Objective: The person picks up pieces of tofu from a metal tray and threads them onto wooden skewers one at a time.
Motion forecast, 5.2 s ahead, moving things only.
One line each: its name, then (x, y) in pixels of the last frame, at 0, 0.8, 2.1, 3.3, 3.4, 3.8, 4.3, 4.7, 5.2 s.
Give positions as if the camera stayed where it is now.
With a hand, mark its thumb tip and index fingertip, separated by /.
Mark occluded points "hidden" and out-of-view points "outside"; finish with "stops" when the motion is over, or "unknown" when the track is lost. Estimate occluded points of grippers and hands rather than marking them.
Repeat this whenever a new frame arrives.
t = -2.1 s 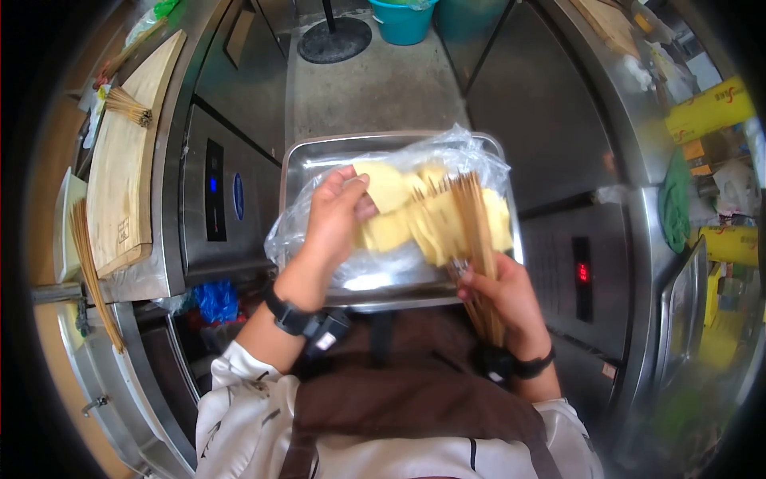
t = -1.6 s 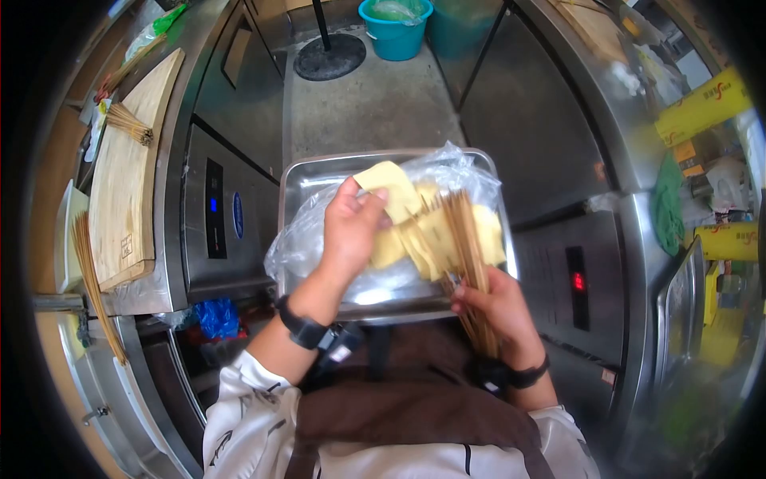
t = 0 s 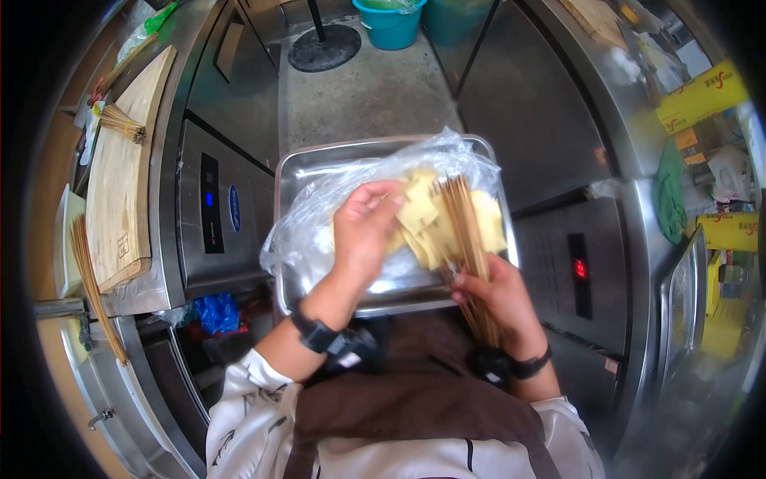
pale yellow tofu piece: (414, 206) (431, 233) (434, 247) hidden hidden hidden hidden hidden hidden
pale yellow tofu piece: hidden hidden hidden hidden hidden hidden (364, 229) (383, 192) (396, 189)
left hand: (398, 197)/(397, 183) (437, 242)/(431, 217) (433, 223)/(432, 217) (359, 245)/(366, 228) (369, 251)/(375, 232) (371, 248)/(375, 238) (366, 219)/(368, 215) (377, 186)/(380, 174) (396, 195)/(398, 172)

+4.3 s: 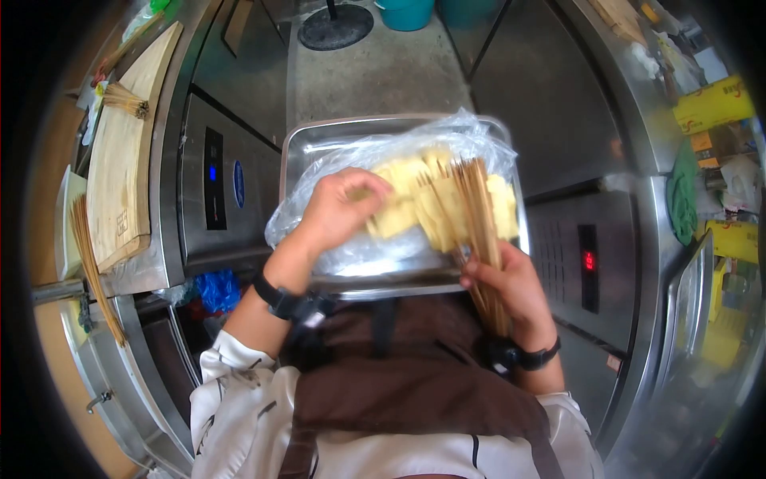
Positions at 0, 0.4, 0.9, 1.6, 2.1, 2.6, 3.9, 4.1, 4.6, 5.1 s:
pale yellow tofu piece: (373, 206) (395, 168) (410, 166) (425, 185) (423, 189) (431, 199) (441, 217) (444, 225) (443, 226) hidden
left hand: (376, 196)/(378, 192) (389, 162)/(393, 150) (410, 172)/(412, 148) (416, 190)/(415, 167) (418, 192)/(411, 165) (428, 206)/(420, 179) (438, 222)/(435, 198) (445, 208)/(439, 192) (444, 204)/(440, 201) (372, 217)/(378, 196)
right hand: (470, 266)/(472, 258) (466, 268)/(471, 257) (465, 268)/(469, 257) (465, 268)/(468, 256) (467, 268)/(467, 253) (465, 268)/(467, 253) (468, 282)/(465, 267) (466, 281)/(461, 266) (465, 280)/(462, 266) (466, 268)/(466, 258)

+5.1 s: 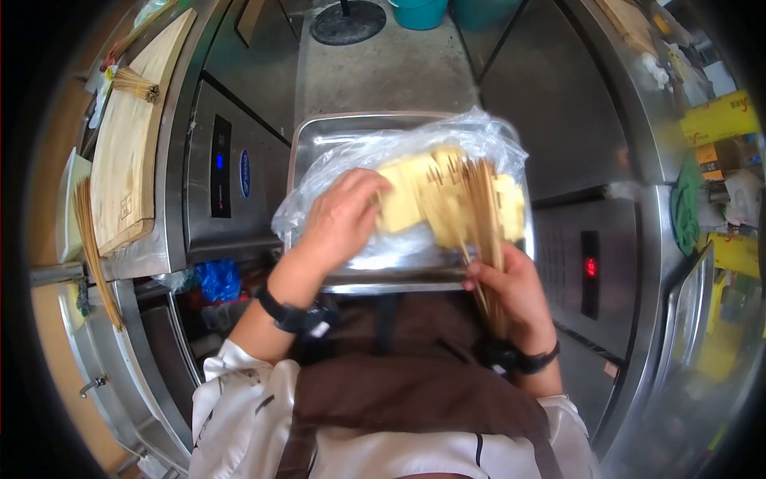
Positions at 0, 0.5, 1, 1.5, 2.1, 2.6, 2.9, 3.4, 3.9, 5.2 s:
pale yellow tofu piece: hidden hidden hidden hidden (410, 163) (420, 163) (427, 175) (435, 194) (434, 190) (453, 222)
left hand: (381, 211)/(388, 191) (385, 221)/(396, 204) (392, 207)/(414, 201) (393, 204)/(403, 198) (400, 162)/(392, 141) (420, 181)/(402, 138) (425, 193)/(411, 150) (429, 195)/(428, 173) (422, 182)/(420, 166) (455, 216)/(453, 214)

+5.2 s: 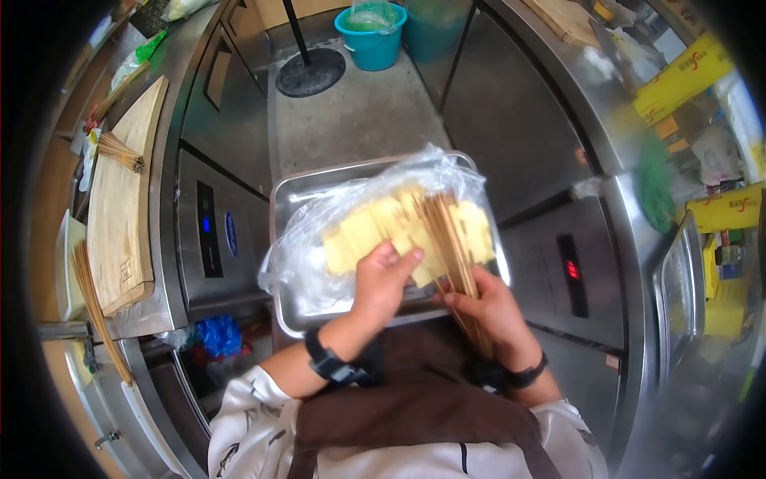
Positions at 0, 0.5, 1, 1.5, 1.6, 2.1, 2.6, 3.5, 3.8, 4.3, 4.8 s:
pale yellow tofu piece: (419, 255) (402, 259) hidden hidden hidden hidden (418, 250) (424, 255) (420, 252) hidden hidden
left hand: (419, 249)/(418, 248) (415, 248)/(412, 239) (407, 244)/(403, 231) (412, 250)/(405, 252) (415, 250)/(408, 251) (419, 249)/(417, 248) (423, 249)/(425, 246) (425, 258)/(427, 255) (421, 250)/(421, 246) (347, 250)/(350, 237) (346, 259)/(352, 247)

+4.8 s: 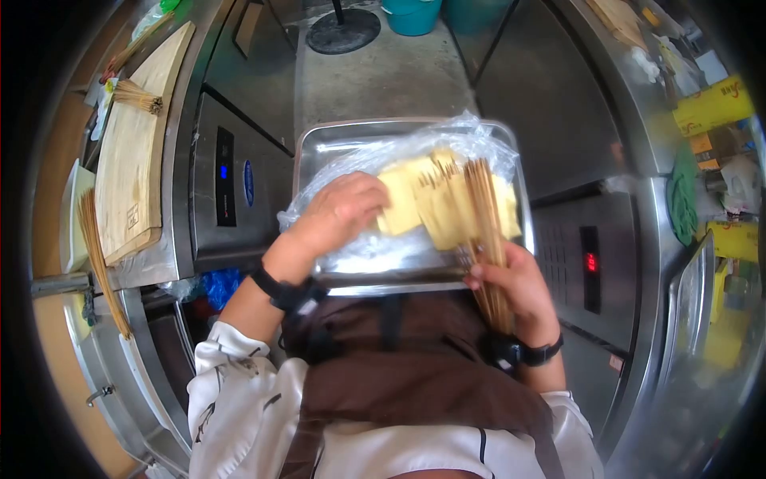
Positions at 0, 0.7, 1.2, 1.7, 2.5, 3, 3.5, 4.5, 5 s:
pale yellow tofu piece: hidden hidden hidden hidden (407, 170) (423, 157) (431, 173) (438, 189) (443, 188)
left hand: (374, 217)/(382, 205) (372, 214)/(367, 192) (388, 230)/(397, 219) (391, 223)/(394, 218) (403, 168)/(405, 154) (416, 160)/(417, 145) (431, 191)/(428, 167) (433, 186)/(425, 163) (437, 191)/(427, 166)

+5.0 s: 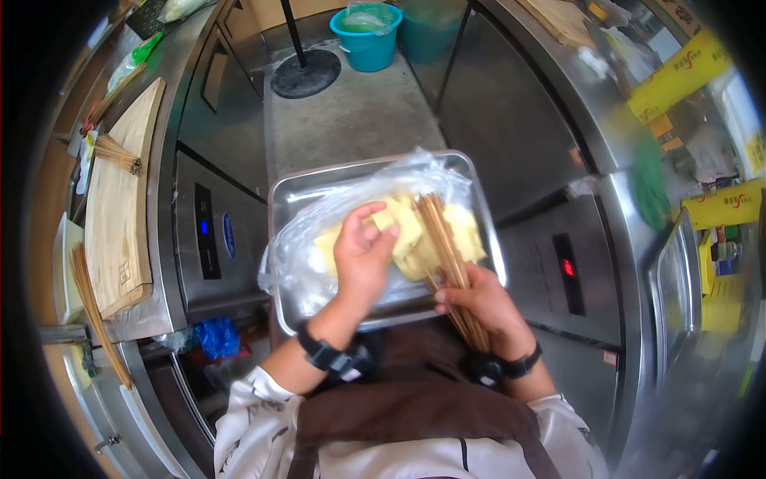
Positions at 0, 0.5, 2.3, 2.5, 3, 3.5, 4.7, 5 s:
bundle of wooden skewers: (454, 272) (456, 273) hidden (450, 294) (466, 321) (482, 332) (485, 309) (493, 306)
pale yellow tofu piece: (401, 224) (417, 253) hidden hidden hidden hidden (456, 286) (462, 286)
left hand: (395, 228)/(384, 206) (414, 256)/(405, 233) unknown

